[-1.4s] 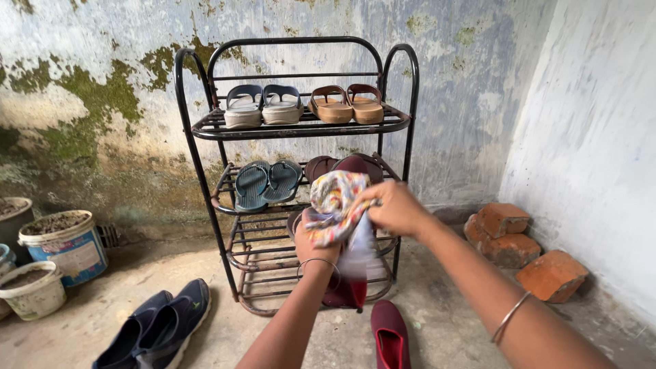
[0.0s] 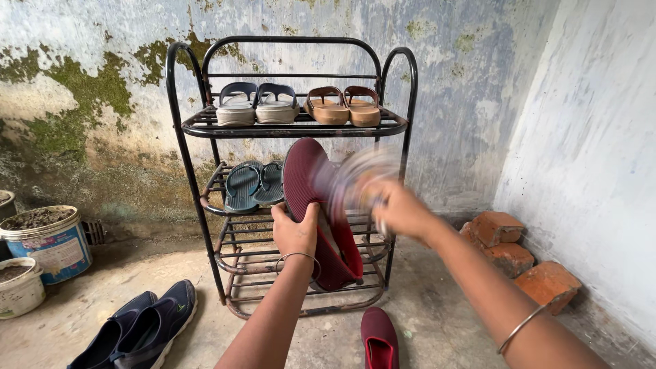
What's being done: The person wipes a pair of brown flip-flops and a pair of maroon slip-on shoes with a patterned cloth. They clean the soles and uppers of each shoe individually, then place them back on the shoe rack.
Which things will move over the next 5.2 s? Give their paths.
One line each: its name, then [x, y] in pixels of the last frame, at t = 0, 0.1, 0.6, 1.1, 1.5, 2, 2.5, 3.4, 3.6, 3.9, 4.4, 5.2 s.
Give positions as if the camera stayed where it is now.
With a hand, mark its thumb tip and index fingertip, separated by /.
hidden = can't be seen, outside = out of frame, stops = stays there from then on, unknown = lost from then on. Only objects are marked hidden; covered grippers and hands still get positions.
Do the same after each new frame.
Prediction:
maroon slip-on shoe: [320, 215] [314, 209] [333, 228] [335, 238] [340, 236] [333, 224] [322, 220] [353, 238] [343, 232] [334, 229] [357, 225] [361, 257]
patterned cloth: [354, 182] [364, 237] [355, 210] [363, 205] [349, 198] [361, 214] [359, 239] [401, 159] [380, 172] [379, 187] [402, 241] [436, 187]
left hand: [312, 204]/[287, 205] [311, 200]/[283, 201] [335, 221]/[308, 199] [342, 229]/[318, 203] [337, 227]/[311, 206] [322, 208]/[303, 214] [309, 208]/[292, 218] [352, 230]/[323, 208] [340, 222]/[311, 215] [325, 216]/[301, 221] [331, 212]/[333, 215] [361, 211]/[311, 205]
right hand: [376, 205]/[363, 188] [380, 217]/[359, 215] [380, 199]/[362, 198] [387, 193]/[369, 189] [377, 207]/[362, 200] [395, 208]/[382, 201] [387, 222]/[368, 225] [401, 181]/[396, 166] [427, 174]/[413, 168] [400, 218]/[385, 208] [382, 205]/[381, 216] [360, 255]/[371, 231]

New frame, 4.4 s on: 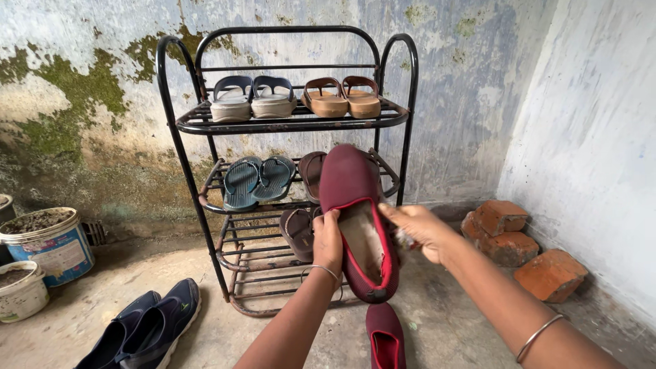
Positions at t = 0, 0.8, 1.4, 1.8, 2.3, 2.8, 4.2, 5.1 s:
maroon slip-on shoe: [358, 222] [363, 257] [346, 257] [331, 258] [305, 247] [290, 240] [333, 250] [356, 250]
patterned cloth: [405, 239] [440, 181] [471, 131] [378, 167] [385, 186] [408, 172] [380, 212] [426, 176]
left hand: [331, 210]/[332, 213] [362, 209]/[310, 203] [347, 219]/[299, 203] [330, 218]/[281, 210] [290, 209]/[239, 224] [274, 203]/[221, 228] [324, 209]/[295, 202] [348, 217]/[339, 212]
right hand: [384, 201]/[383, 212] [362, 255]/[373, 229] [452, 134]/[468, 130] [418, 164]/[403, 148] [420, 174]/[404, 164] [432, 180]/[424, 163] [410, 212]/[394, 205] [428, 177]/[450, 164]

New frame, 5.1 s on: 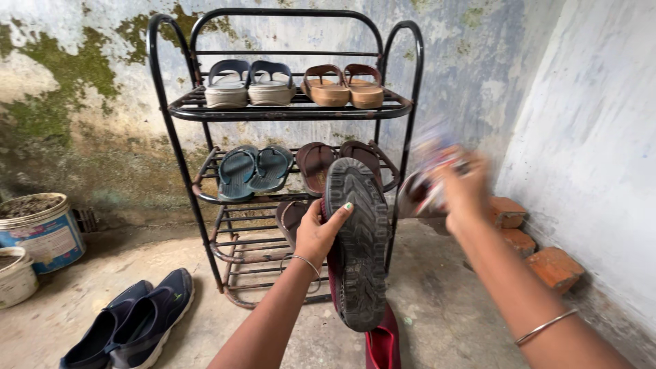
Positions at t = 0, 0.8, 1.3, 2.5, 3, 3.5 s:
maroon slip-on shoe: [357, 243] [325, 236] [285, 214] [282, 208] [304, 218] [318, 226]
patterned cloth: [430, 169] [352, 231] [351, 239] [369, 187] [355, 176] [360, 207]
left hand: [349, 209]/[340, 204] [308, 197]/[305, 197] [242, 190]/[234, 204] [246, 192]/[234, 207] [276, 189]/[259, 199] [297, 190]/[280, 196]
right hand: [432, 170]/[455, 157] [376, 213]/[357, 213] [371, 220]/[354, 217] [403, 174]/[389, 163] [404, 167]/[389, 159] [391, 185]/[374, 180]

